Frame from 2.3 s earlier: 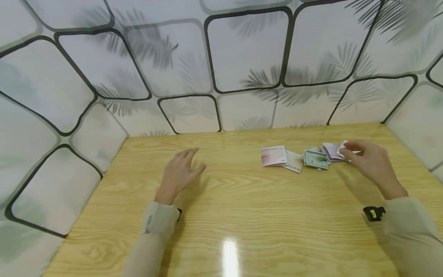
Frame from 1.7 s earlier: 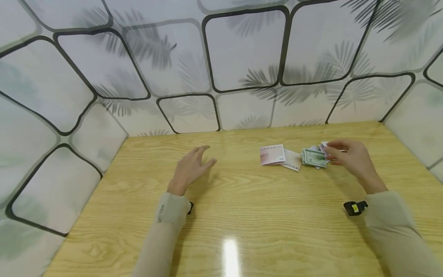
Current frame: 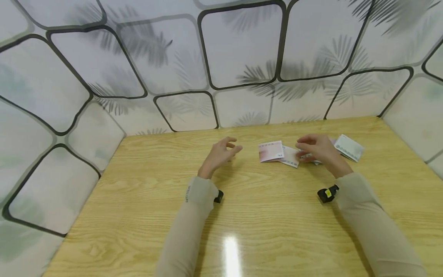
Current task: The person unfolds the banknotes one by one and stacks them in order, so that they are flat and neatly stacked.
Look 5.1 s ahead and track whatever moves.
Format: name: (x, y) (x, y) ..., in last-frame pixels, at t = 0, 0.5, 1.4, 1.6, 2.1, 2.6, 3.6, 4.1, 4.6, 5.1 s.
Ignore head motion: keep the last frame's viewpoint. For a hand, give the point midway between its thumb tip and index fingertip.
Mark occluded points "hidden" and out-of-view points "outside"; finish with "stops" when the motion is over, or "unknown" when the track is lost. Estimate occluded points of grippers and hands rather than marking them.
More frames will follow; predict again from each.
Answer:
pink 100 banknote: (271, 151) (271, 151) (271, 151) (271, 151) (271, 152) (269, 147) (260, 141) (261, 140) (259, 141) (258, 146)
left hand: (239, 143) (248, 142) (258, 143) (259, 144) (261, 145) (261, 144) (247, 137) (241, 136) (242, 139) (238, 146)
right hand: (296, 142) (294, 142) (287, 146) (286, 147) (284, 147) (280, 146) (277, 140) (282, 135) (280, 137) (279, 146)

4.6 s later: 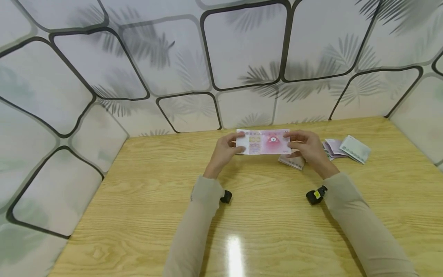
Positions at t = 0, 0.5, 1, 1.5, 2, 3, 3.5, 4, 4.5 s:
pink 100 banknote: (263, 142) (262, 148) (259, 152) (258, 159) (253, 164) (247, 175) (243, 178) stops
left hand: (245, 141) (241, 147) (237, 152) (235, 158) (230, 164) (225, 174) (222, 176) (216, 170) (225, 162)
right hand: (284, 139) (283, 148) (281, 150) (281, 156) (275, 161) (270, 174) (269, 175) (274, 169) (285, 159)

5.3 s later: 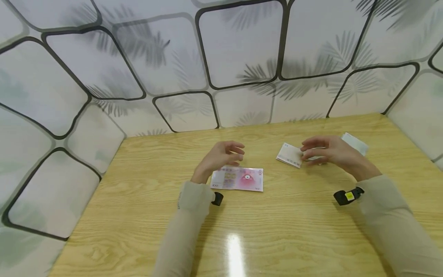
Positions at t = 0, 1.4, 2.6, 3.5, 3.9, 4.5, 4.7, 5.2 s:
pale teal 50 banknote: (356, 143) (356, 143) (356, 143) (356, 143) (348, 149) (348, 149) (348, 153) (343, 151)
left hand: (244, 153) (279, 146) (320, 146) (340, 150) (340, 151) (340, 153) (338, 154) (327, 146)
right hand: (303, 149) (346, 141) (369, 138) (362, 142) (358, 142) (358, 139) (354, 143) (352, 149)

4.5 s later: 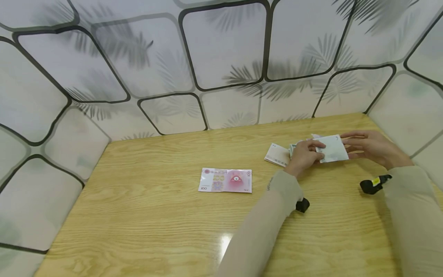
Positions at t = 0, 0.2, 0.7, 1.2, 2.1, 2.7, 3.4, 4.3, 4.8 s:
pale teal 50 banknote: (332, 148) (331, 153) (326, 151) (322, 148) (306, 139) (299, 137) (291, 139) (279, 139) (274, 141)
left hand: (325, 152) (323, 154) (313, 146) (315, 136) (283, 133) (275, 137) (267, 138) (256, 138) (251, 140)
right hand: (342, 138) (338, 142) (336, 148) (329, 149) (332, 138) (324, 138) (312, 137) (301, 137) (295, 140)

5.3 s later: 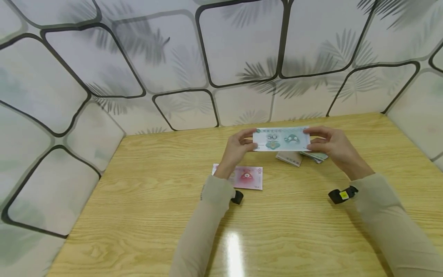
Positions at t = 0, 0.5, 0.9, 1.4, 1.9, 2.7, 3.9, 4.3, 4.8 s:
pale teal 50 banknote: (281, 139) (277, 140) (273, 141) (263, 143) (258, 147) (248, 153) (242, 164) (240, 170) (237, 175)
left hand: (257, 137) (252, 138) (248, 139) (240, 141) (234, 145) (224, 151) (220, 158) (219, 162) (217, 168)
right hand: (303, 139) (298, 140) (295, 141) (286, 145) (279, 149) (270, 155) (263, 165) (261, 170) (262, 170)

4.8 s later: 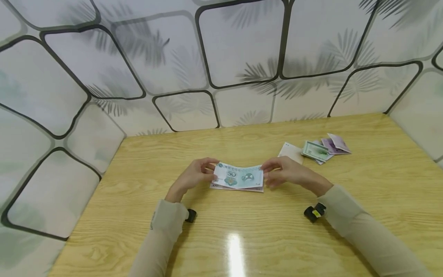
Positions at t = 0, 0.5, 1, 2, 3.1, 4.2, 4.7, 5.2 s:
beige banknote: (291, 152) (291, 152) (291, 152) (291, 152) (291, 152) (291, 152) (299, 155) (299, 155)
left hand: (218, 169) (212, 169) (212, 167) (241, 153) (261, 151) (275, 152) stops
right hand: (263, 172) (268, 168) (266, 165) (291, 149) (299, 150) (305, 149) (304, 146) (302, 148)

